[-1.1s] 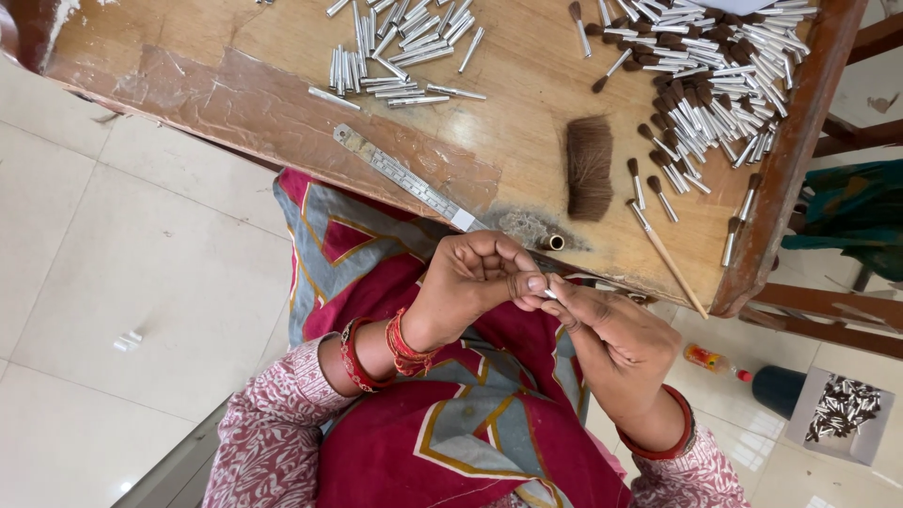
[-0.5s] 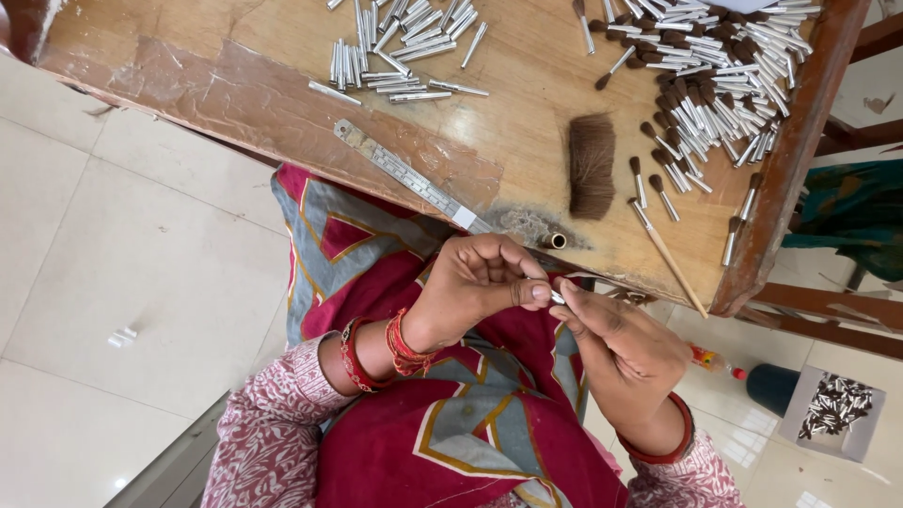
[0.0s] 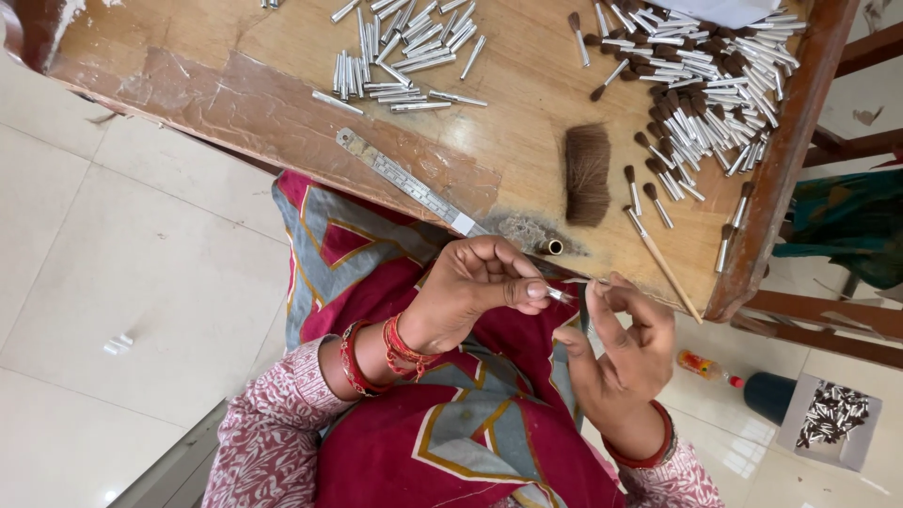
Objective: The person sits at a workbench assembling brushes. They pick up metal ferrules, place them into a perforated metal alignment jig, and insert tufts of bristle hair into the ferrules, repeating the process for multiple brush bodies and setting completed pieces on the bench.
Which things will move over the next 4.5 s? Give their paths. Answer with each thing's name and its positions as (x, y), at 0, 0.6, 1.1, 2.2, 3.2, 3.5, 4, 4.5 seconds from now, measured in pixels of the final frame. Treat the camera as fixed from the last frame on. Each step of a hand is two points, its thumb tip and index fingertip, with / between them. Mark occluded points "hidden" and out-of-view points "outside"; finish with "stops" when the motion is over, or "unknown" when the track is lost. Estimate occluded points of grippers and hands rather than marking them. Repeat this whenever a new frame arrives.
metal ferrule with brown bristles: (556, 295) (555, 293) (537, 255) (550, 246) (567, 276) (567, 277) (570, 271) (528, 278)
thin wooden stick with metal tip: (663, 264) (663, 264) (663, 264) (580, 288) (667, 228) stops
left hand: (528, 285)/(531, 275) (531, 287)/(529, 279) (530, 258)/(536, 248) (534, 250)/(537, 239) (551, 291)/(551, 277) (550, 293)/(553, 279) (544, 293)/(544, 268) (468, 288)/(484, 268)
right hand: (554, 324)/(585, 288) (559, 330)/(585, 279) (615, 265)/(638, 243) (573, 290)/(574, 267) (564, 280)/(571, 268) (567, 278)/(573, 269) (560, 282)/(565, 271) (531, 290)/(534, 276)

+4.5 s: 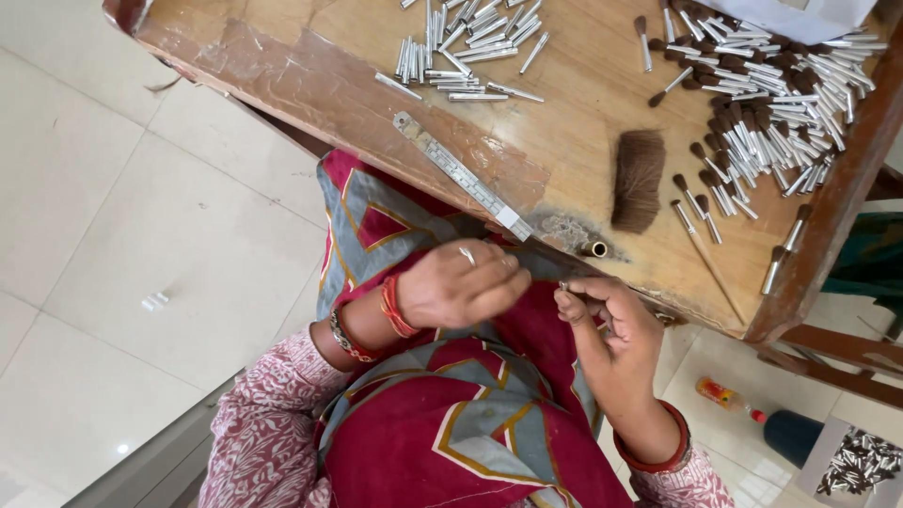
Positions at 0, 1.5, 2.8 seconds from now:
left hand: (504, 291)/(523, 273) (542, 213)/(552, 176) (612, 229)/(671, 157)
right hand: (566, 301)/(571, 287) (694, 234)/(706, 222) (630, 267)/(632, 258)

